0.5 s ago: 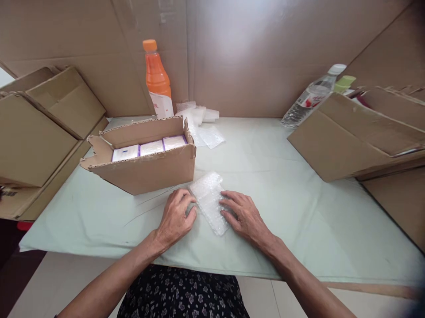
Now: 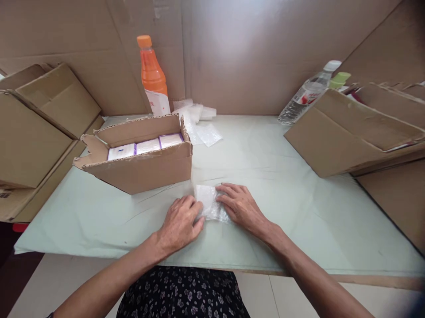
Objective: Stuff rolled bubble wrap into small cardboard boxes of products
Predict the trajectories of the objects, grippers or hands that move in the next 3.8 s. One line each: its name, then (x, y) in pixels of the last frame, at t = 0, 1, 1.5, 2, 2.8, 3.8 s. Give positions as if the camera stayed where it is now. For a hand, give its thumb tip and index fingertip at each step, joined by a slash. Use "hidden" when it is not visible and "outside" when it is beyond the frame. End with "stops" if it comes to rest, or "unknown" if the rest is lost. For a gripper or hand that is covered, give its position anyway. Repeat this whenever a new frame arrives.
clear bubble wrap sheet: (211, 202) (220, 204) (201, 198) stops
left hand: (201, 217)/(204, 211) (207, 221)/(217, 217) (167, 218)/(171, 210) (197, 222)/(203, 211) (190, 214)/(197, 211) (190, 215)/(198, 212)
right hand: (224, 200)/(216, 201) (231, 195)/(224, 193) (234, 193)/(229, 195) (209, 199)/(201, 194) (211, 198)/(205, 191) (210, 200)/(204, 191)

